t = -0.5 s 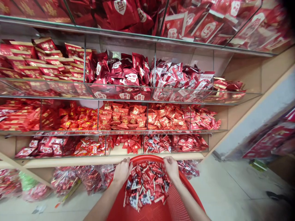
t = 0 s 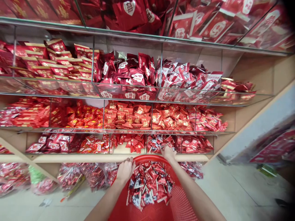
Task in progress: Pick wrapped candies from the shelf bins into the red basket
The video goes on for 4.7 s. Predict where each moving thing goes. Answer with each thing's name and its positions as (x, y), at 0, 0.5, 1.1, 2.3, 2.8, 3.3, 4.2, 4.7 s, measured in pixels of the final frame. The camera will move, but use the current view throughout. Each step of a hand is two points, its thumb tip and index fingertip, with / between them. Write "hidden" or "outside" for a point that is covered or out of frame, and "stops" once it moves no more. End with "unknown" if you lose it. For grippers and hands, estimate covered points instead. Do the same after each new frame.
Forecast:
red plastic basket: (151, 196) (152, 198) (154, 200) (158, 202) (158, 202) (158, 199) (155, 196) (154, 198)
red and white wrapped candy: hidden (163, 145) (161, 162) hidden hidden hidden hidden hidden
right hand: (162, 149)/(162, 148) (164, 147)/(164, 143) (160, 165)/(160, 158) (124, 220)/(126, 201) (137, 216)/(130, 199) (137, 199)/(131, 193) (152, 148)/(152, 151) (155, 147)/(154, 150)

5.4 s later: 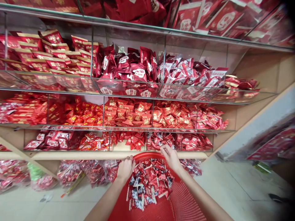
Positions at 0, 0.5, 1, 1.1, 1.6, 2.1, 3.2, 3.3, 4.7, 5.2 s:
red and white wrapped candy: hidden hidden hidden hidden hidden hidden (164, 165) (166, 170) (160, 173) hidden
right hand: (161, 148)/(160, 151) (147, 179)/(145, 182) (146, 185)/(142, 183) (147, 183)/(144, 181) (155, 158)/(150, 155) (151, 148)/(154, 140) (165, 170)/(164, 160) (168, 176)/(165, 166) (162, 172)/(164, 167) (153, 143)/(154, 144)

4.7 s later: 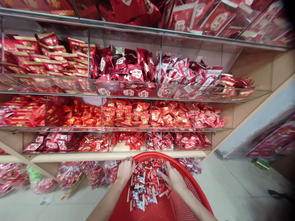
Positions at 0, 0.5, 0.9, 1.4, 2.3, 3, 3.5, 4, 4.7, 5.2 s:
red and white wrapped candy: hidden hidden (152, 142) (155, 161) hidden hidden hidden hidden hidden hidden
left hand: (133, 161)/(132, 158) (133, 161)/(132, 158) (132, 161)/(132, 158) (133, 161)/(132, 157) (134, 160)/(133, 156) (133, 161)/(132, 157) (133, 161)/(132, 158) (133, 161)/(132, 158) (144, 163)/(145, 165) (144, 164)/(144, 164)
right hand: (161, 172)/(164, 166) (152, 143)/(153, 144) (154, 140)/(153, 144) (160, 157)/(162, 162) (155, 169)/(157, 176) (157, 146)/(158, 145) (154, 148)/(155, 144) unknown

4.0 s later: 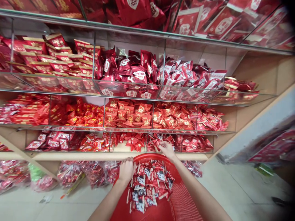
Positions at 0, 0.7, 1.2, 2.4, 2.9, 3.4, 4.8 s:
red plastic basket: (155, 196) (160, 198) (160, 198) (160, 198) (160, 198) (161, 198) (153, 195)
red and white wrapped candy: hidden (147, 168) (149, 168) (138, 161) (142, 170) hidden hidden
left hand: (134, 163)/(133, 159) (145, 165)/(146, 166) (145, 166)/(145, 166) (133, 160)/(133, 160) (138, 164)/(136, 167) (143, 160)/(140, 159) (129, 163)/(127, 163)

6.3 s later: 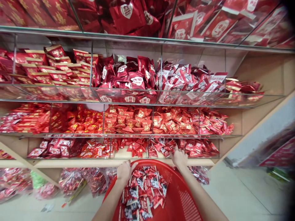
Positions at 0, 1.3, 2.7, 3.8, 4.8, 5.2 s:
red and white wrapped candy: (172, 151) (162, 175) hidden hidden hidden hidden
red and white wrapped candy: hidden hidden hidden (155, 160) (151, 169) (149, 169)
left hand: (136, 162)/(130, 165) (138, 162)/(130, 166) (138, 162)/(131, 165) (133, 160)/(132, 165) (147, 163)/(149, 167) (144, 160)/(145, 163)
right hand: (172, 152)/(175, 149) (162, 177)/(164, 172) (172, 151)/(172, 147) (161, 165)/(158, 166) (158, 169)/(156, 173) (157, 169)/(155, 173)

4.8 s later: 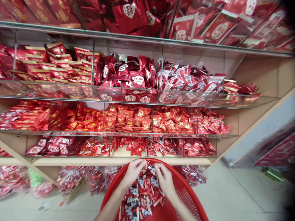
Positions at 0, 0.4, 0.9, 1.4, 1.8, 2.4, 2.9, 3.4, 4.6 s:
red and white wrapped candy: (150, 168) (148, 167) (141, 162) hidden hidden hidden hidden hidden hidden
left hand: (146, 162)/(148, 165) (143, 158)/(144, 161) (135, 155)/(136, 159) (148, 163)/(150, 164) (155, 176)/(156, 176) (154, 173)/(154, 174) (136, 158)/(136, 163) (133, 165)/(128, 166) (133, 165)/(128, 166)
right hand: (157, 167)/(155, 171) (156, 167)/(154, 172) (162, 164)/(161, 159) (152, 176)/(150, 163) (166, 171)/(165, 162) (161, 173)/(159, 164) (162, 166)/(161, 164) (166, 155)/(165, 155) (152, 154)/(153, 148)

